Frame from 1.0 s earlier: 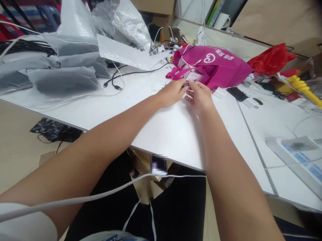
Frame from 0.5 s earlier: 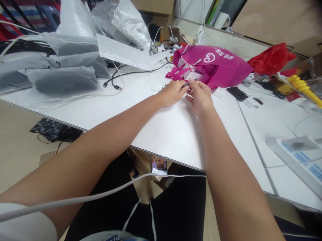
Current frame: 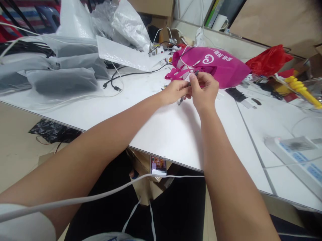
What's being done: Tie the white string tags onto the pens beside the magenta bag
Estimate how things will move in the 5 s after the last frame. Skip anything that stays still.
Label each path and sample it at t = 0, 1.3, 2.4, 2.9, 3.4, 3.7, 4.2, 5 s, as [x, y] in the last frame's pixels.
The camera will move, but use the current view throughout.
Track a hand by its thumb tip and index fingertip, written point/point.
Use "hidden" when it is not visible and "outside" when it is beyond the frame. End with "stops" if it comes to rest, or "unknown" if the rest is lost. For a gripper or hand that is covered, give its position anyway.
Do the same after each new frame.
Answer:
grey and clear pen: [186, 91] [206, 111] [211, 102] stops
grey and clear pen: hidden hidden [164, 92] [167, 92] [165, 89] [166, 90] [175, 87] [180, 83]
thin black pen refill: hidden [174, 92] [178, 96] [176, 95] [180, 96] stops
small pen cap: hidden [169, 96] [169, 96] [169, 96] [178, 101] [182, 99] [181, 96] hidden
left hand: [197, 87]/[191, 93] [170, 84]/[171, 85] [163, 89]/[167, 88] [164, 92]/[167, 92] [165, 95]/[168, 92] [165, 96]/[168, 96] [173, 79]/[173, 81] [186, 72]/[185, 76]
right hand: [191, 74]/[189, 80] [207, 92]/[204, 92] [186, 97]/[181, 98] [174, 97]/[171, 94] [184, 103]/[180, 102] [184, 102]/[180, 101] [182, 99]/[180, 98] [175, 88]/[179, 89]

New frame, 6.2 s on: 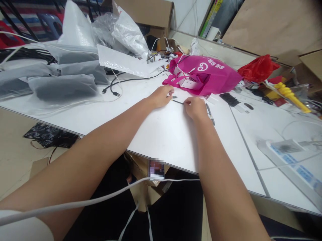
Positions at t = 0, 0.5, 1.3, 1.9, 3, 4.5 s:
grey and clear pen: [169, 94] [178, 92] [197, 90] [188, 92] [174, 100] hidden
thin black pen refill: [179, 102] [178, 102] [189, 92] hidden hidden hidden
left hand: [170, 98]/[173, 95] [172, 102]/[175, 102] [186, 91]/[184, 98] [187, 93]/[183, 100] [171, 84]/[166, 90] [175, 90]/[171, 95]
right hand: [188, 105]/[182, 105] [184, 105]/[181, 104] [203, 78]/[200, 91] [184, 81]/[188, 92] [173, 102]/[170, 100] [148, 173]/[145, 162]

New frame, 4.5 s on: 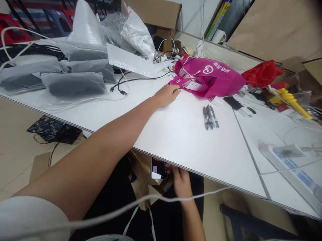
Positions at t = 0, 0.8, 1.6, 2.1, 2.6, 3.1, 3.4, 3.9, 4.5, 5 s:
grey and clear pen: hidden [212, 93] [201, 96] [201, 96] [202, 95] [201, 94] [197, 95] [191, 98] stops
left hand: [181, 91]/[177, 96] [187, 96]/[185, 102] [188, 99]/[186, 105] [188, 99]/[185, 105] [188, 100]/[184, 105] [188, 99]/[186, 105] [188, 100]/[188, 105] [190, 100]/[188, 103] stops
right hand: [154, 171]/[150, 160] [212, 91]/[214, 92] [207, 91]/[205, 96] [208, 91]/[205, 96] [214, 86]/[209, 94] [207, 87]/[206, 92] [199, 87]/[201, 95] [194, 89]/[198, 100] [193, 86]/[195, 98] [193, 87]/[194, 99]

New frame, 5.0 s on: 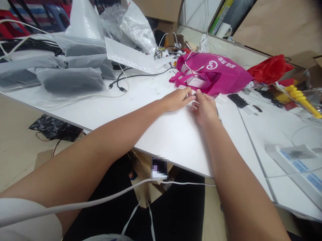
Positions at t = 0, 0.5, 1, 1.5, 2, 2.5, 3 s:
grey and clear pen: [195, 94] [193, 96] [193, 94] [194, 95] [196, 83] [196, 84] [193, 81]
left hand: [193, 97]/[191, 99] [192, 99]/[191, 99] [192, 94]/[190, 101] [192, 97]/[193, 101] [196, 88]/[196, 91] [197, 90]/[198, 91] [194, 89]/[197, 89]

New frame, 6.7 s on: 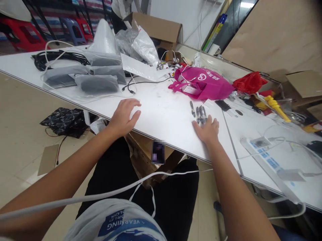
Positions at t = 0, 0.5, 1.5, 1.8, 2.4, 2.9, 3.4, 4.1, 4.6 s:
left hand: [138, 114]/[141, 109] [143, 109]/[144, 111] [140, 110]/[141, 113] [142, 116]/[144, 121] [151, 144]/[153, 140] unknown
right hand: [193, 122]/[209, 117] [188, 109]/[197, 105] [192, 109]/[193, 104] stops

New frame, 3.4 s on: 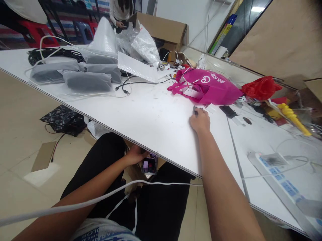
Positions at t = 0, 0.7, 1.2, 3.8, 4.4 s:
left hand: [148, 153]/[149, 146] [149, 146]/[147, 146] [149, 154]/[148, 144] [150, 159]/[152, 147] [150, 154]/[152, 147]
right hand: [194, 116]/[195, 110] [195, 116]/[196, 110] [194, 116]/[195, 110] [193, 115]/[194, 117] [193, 115]/[194, 116]

